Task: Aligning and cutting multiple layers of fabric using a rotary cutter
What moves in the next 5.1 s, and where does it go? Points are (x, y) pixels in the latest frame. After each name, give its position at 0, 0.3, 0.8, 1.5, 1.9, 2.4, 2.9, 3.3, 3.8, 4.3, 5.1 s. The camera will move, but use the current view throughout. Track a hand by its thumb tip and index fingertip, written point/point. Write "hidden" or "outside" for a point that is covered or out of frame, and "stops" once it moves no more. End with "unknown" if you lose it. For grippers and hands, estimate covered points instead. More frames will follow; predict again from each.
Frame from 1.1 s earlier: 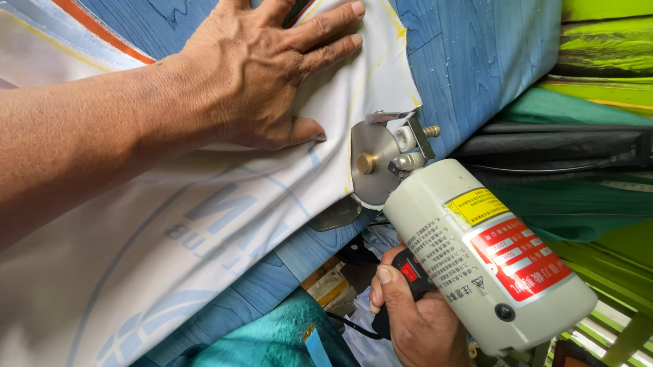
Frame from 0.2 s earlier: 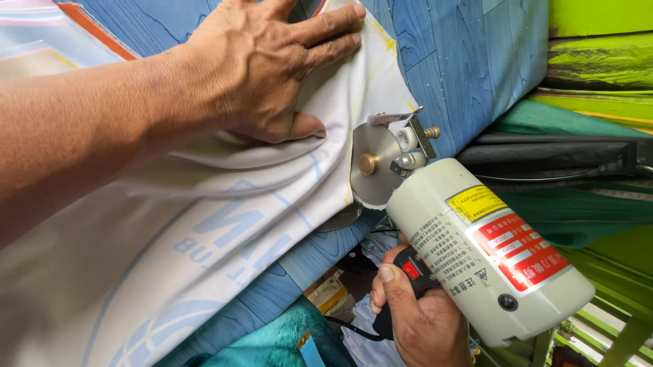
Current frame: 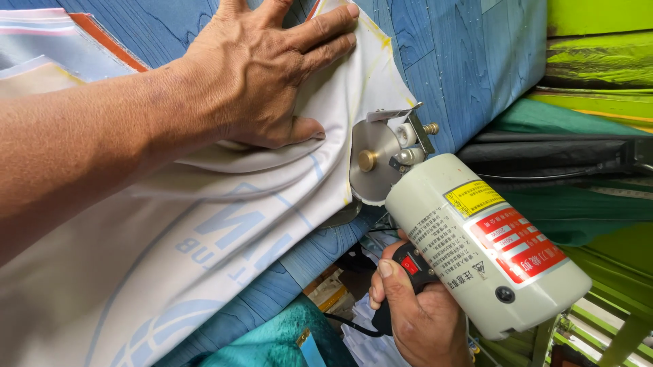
electric rotary fabric cutter: (452, 221) (452, 216) (452, 213) (456, 204) (461, 196) (468, 185) (475, 167) (484, 150) (489, 141) (492, 127) (484, 55)
stack of white printed fabric: (192, 202) (191, 204) (190, 215) (190, 220) (193, 221) (195, 222) (199, 226) (203, 226) (202, 228) (199, 229) (191, 214)
left hand: (321, 134)/(355, 35) (320, 138)/(350, 40) (324, 149)/(338, 48) (326, 156)/(319, 81) (327, 161)/(321, 91) (329, 162)/(324, 97) (333, 165)/(328, 102) (335, 166)/(329, 101) (337, 167)/(330, 102) (335, 166)/(329, 102) (329, 159)/(320, 93)
right hand: (386, 259)/(387, 244) (386, 257)/(389, 240) (386, 255)/(392, 231) (388, 252)/(398, 223) (392, 247)/(402, 218) (396, 236)/(407, 207) (400, 225)/(414, 192) (407, 212)/(422, 179) (409, 205)/(426, 172) (412, 196)/(429, 161) (427, 123)/(426, 110)

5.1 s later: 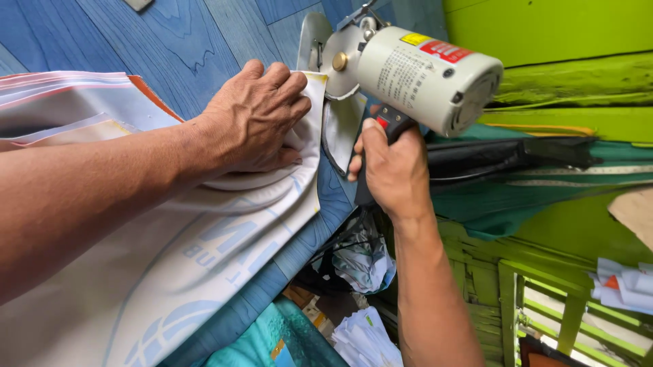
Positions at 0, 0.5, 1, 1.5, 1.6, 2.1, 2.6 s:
electric rotary fabric cutter: (401, 71) (402, 29) outside (435, 24) (428, 34) hidden hidden
stack of white printed fabric: (189, 209) (179, 210) (167, 217) (184, 184) (189, 178) (182, 206) (182, 206)
small white fabric offcut: (342, 129) (342, 129) (342, 129) (342, 129) (342, 129) (345, 119) (362, 251)
left hand: (303, 158)/(292, 107) (291, 154)/(287, 103) (299, 154)/(285, 99) (302, 119)/(321, 72) (303, 112)/(324, 58) (308, 110)/(332, 44) (310, 133)/(325, 88)
right hand: (371, 118)/(370, 111) (361, 83)/(373, 79) (402, 20)/(409, 33) (444, 42)/(452, 42) (442, 57)/(451, 55) (333, 120)/(381, 89) (368, 249)/(371, 231)

